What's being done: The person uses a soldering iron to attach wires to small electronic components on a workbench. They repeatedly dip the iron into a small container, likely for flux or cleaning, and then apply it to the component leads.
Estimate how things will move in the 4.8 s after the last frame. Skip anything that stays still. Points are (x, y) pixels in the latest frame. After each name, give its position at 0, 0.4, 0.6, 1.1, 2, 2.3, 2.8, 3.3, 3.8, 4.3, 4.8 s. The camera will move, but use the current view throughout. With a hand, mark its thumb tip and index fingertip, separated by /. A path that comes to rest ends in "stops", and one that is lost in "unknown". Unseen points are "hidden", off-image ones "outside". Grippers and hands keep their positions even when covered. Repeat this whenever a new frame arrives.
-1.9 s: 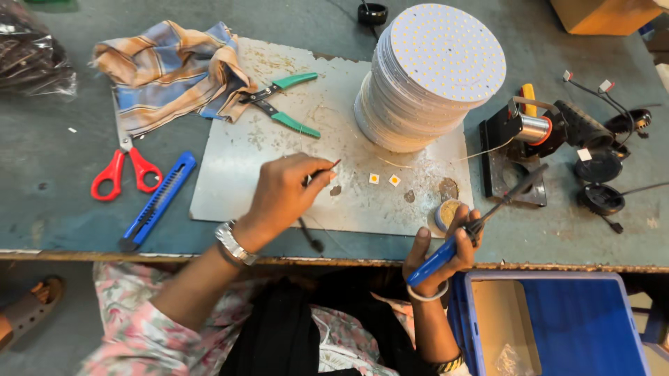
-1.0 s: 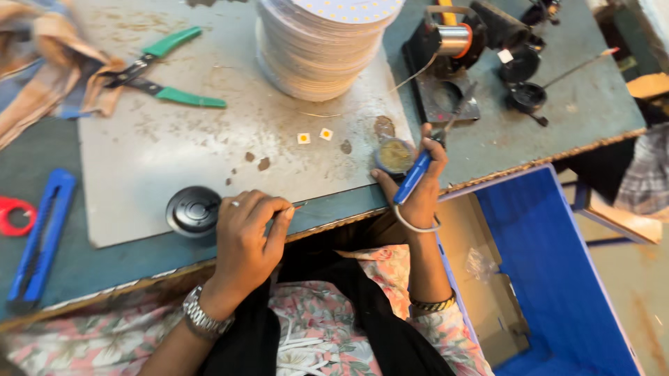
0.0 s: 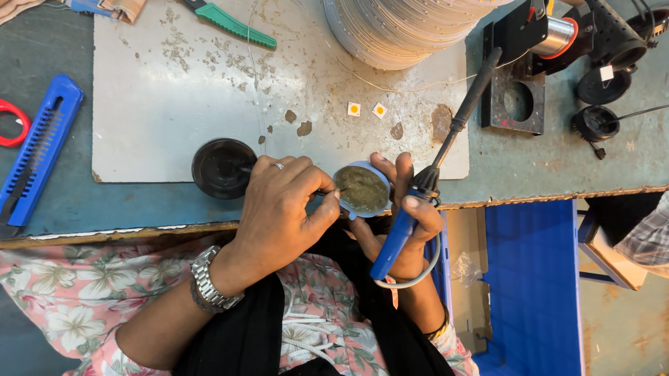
blue soldering iron: (424, 183) (421, 182) (428, 177) (437, 173) (416, 189) (413, 190) (420, 184) (503, 162) (352, 110) (421, 160) (371, 171)
small round blue flux tin: (362, 189) (356, 188) (365, 183) (372, 181) (354, 196) (352, 197) (359, 191) (450, 158) stops
round black lamp housing with cable: (224, 168) (225, 174) (225, 173) (229, 178) (230, 176) (228, 177) (229, 178) (214, 138) (198, 95) (233, 119) (231, 118)
small white LED chip with yellow dot: (354, 109) (354, 109) (354, 109) (354, 109) (354, 109) (354, 109) (354, 109) (354, 109) (354, 109) (354, 109) (329, 176)
left hand: (334, 197)/(324, 194) (336, 198)/(324, 195) (337, 197)/(325, 195) (336, 197)/(327, 191) (324, 190)/(314, 182) (323, 193)/(311, 185) (321, 192)/(311, 184) (228, 19)/(219, 31) (286, 160)/(287, 151) (307, 195)/(300, 191) (309, 199)/(303, 191)
right hand: (349, 215)/(403, 203) (345, 212)/(398, 201) (350, 207)/(406, 193) (355, 204)/(416, 187) (339, 215)/(394, 211) (337, 218)/(390, 210) (347, 212)/(401, 202) (426, 164)/(485, 158) (354, 148)/(341, 129) (384, 175)/(399, 169) (343, 186)/(355, 181)

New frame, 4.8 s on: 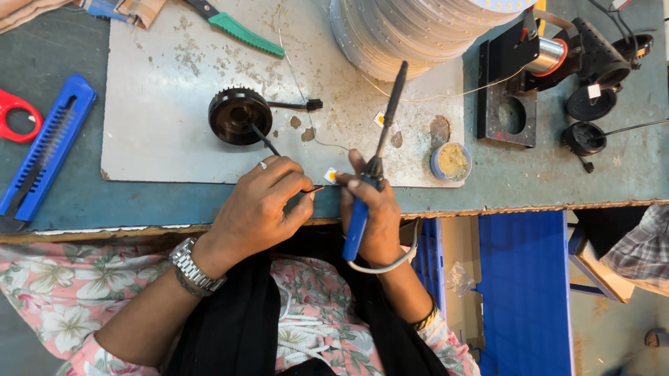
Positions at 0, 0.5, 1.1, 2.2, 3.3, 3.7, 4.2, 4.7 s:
blue soldering iron: (372, 172) (370, 164) (370, 167) (422, 202) (399, 198) (403, 196) (399, 193) (407, 189)
round black lamp housing with cable: (239, 116) (245, 120) (245, 121) (256, 120) stops
right hand: (345, 186)/(357, 181) (330, 184)/(351, 175) (331, 185)/(352, 174) (436, 198)/(437, 195) (407, 195)/(408, 189) (412, 189)/(413, 183) (408, 188)/(408, 180) (416, 185)/(417, 181)

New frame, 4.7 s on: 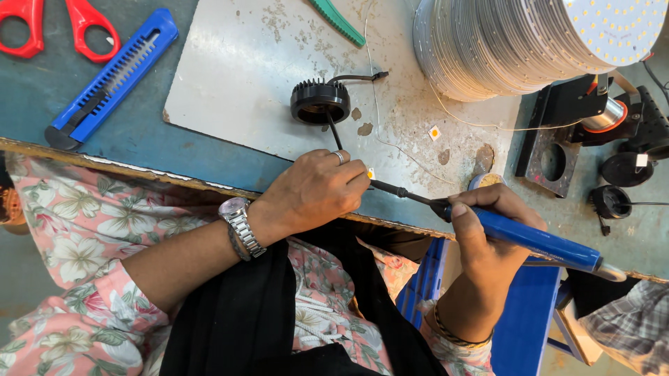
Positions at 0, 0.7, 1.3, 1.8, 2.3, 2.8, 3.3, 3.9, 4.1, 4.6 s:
blue soldering iron: (447, 210) (477, 217) (413, 118) (420, 101) (422, 94) (404, 133) (385, 146) (378, 145) stops
round black lamp housing with cable: (320, 102) (320, 101) (337, 66) (333, 28) (340, 30) (335, 49) (312, 70) (309, 71) (309, 71) (303, 69)
small white LED chip with yellow dot: (371, 174) (371, 174) (369, 149) (368, 132) (364, 132) hidden hidden hidden hidden (335, 168)
left hand: (355, 187)/(348, 188) (355, 184)/(347, 188) (367, 168)/(369, 153) (365, 125)/(362, 121) (363, 130)/(364, 123) (353, 148)/(355, 141) (328, 170)/(338, 167) (323, 172)/(329, 168) (324, 172)/(328, 167) (319, 174)/(319, 162)
right hand: (460, 209)/(459, 205) (495, 217)/(491, 215) (392, 141)/(406, 133) (383, 130)/(408, 113) (383, 126)/(411, 105) (359, 148)/(394, 124) (345, 170)/(373, 150) (343, 172)/(366, 155) (342, 171)/(365, 152) (341, 171)/(362, 150)

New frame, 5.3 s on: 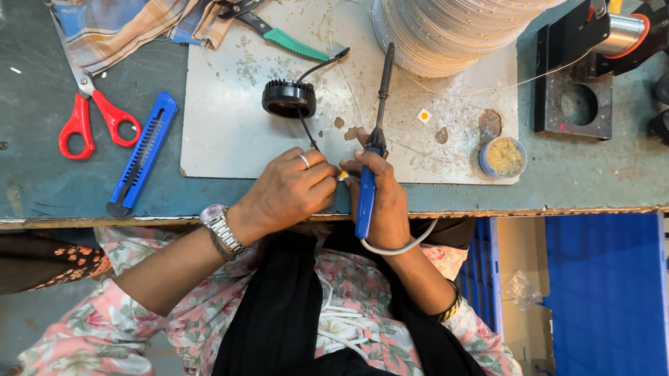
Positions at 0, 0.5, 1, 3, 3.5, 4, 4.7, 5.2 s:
blue soldering iron: (374, 146) (416, 192) (422, 210) (506, 212) (510, 212) (513, 212) (503, 217) (488, 212)
right hand: (350, 178)/(363, 155) (401, 222)/(417, 195) (435, 213)/(434, 203) (536, 217)/(522, 212) (537, 222)/(525, 214) (544, 220)/(528, 213) (533, 228)/(522, 219) (517, 220)/(511, 207)

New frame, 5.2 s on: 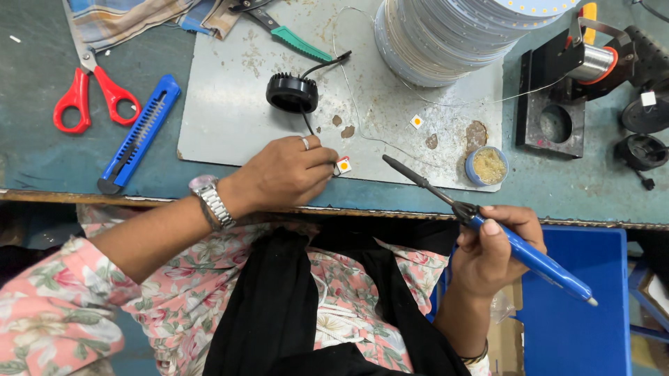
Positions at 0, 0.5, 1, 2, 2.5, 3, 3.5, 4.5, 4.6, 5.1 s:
blue soldering iron: (470, 215) (464, 213) (436, 208) (407, 213) (428, 219) (423, 207) (417, 201) (413, 195) (413, 195) (420, 196)
round black lamp housing with cable: (292, 93) (291, 93) (292, 91) (279, 99) (290, 96) stops
small white LED chip with yellow dot: (344, 165) (344, 165) (344, 166) (331, 172) (342, 171) stops
left hand: (326, 180)/(326, 172) (335, 177)/(338, 168) (334, 178)/(344, 164) (309, 185)/(316, 167) (326, 181)/(334, 168) (334, 178)/(343, 167) stops
right hand: (496, 223)/(491, 212) (490, 219)/(484, 210) (453, 210)/(452, 204) (412, 216)/(411, 211) (438, 219)/(437, 212) (433, 206)/(436, 202) (425, 197)/(428, 194) (421, 190)/(421, 188) (419, 191)/(420, 187) (429, 192)/(429, 189)

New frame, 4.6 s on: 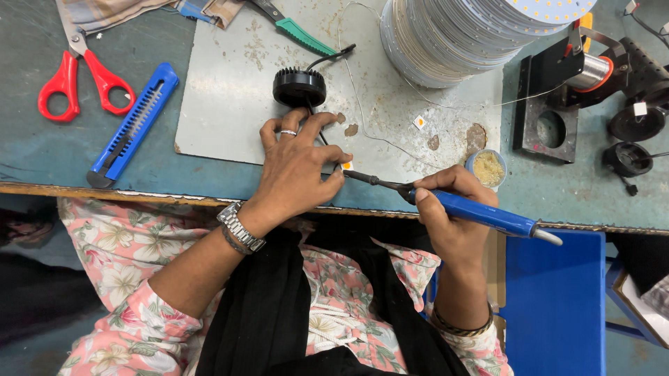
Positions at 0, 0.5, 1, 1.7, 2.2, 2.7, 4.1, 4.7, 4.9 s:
blue soldering iron: (415, 194) (422, 195) (414, 194) (422, 195) (437, 201) (473, 218) (621, 349) (621, 349) (617, 356)
round black lamp housing with cable: (299, 87) (298, 88) (298, 88) (297, 89) (295, 89) (292, 87) (570, 176) (612, 143) (612, 143)
left hand: (336, 174)/(343, 163) (337, 175)/(343, 163) (337, 175)/(343, 162) (338, 174)/(343, 163) (336, 174)/(341, 163) (334, 175)/(337, 163) (617, 154)/(614, 149) (589, 225)/(657, 195) (587, 213)/(613, 177)
right hand: (420, 190)/(422, 187) (431, 192)/(431, 189) (420, 191)/(422, 188) (429, 191)/(430, 190) (446, 198)/(445, 196) (490, 221)/(486, 214) outside/(636, 364) outside/(632, 362) outside/(624, 367)

